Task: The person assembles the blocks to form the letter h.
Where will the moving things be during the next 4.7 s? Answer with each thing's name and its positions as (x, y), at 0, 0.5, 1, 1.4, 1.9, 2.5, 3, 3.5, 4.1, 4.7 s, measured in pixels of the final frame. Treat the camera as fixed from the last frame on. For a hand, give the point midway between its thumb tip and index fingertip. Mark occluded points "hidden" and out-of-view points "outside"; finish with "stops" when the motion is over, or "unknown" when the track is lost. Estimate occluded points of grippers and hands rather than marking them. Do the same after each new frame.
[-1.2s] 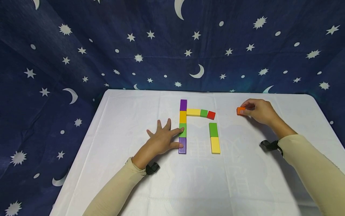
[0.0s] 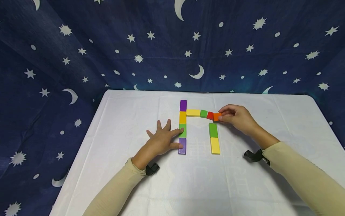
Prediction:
right hand: (220, 116) (217, 120) (217, 123) (218, 123) (218, 123) (218, 123) (215, 138) (217, 142) stops

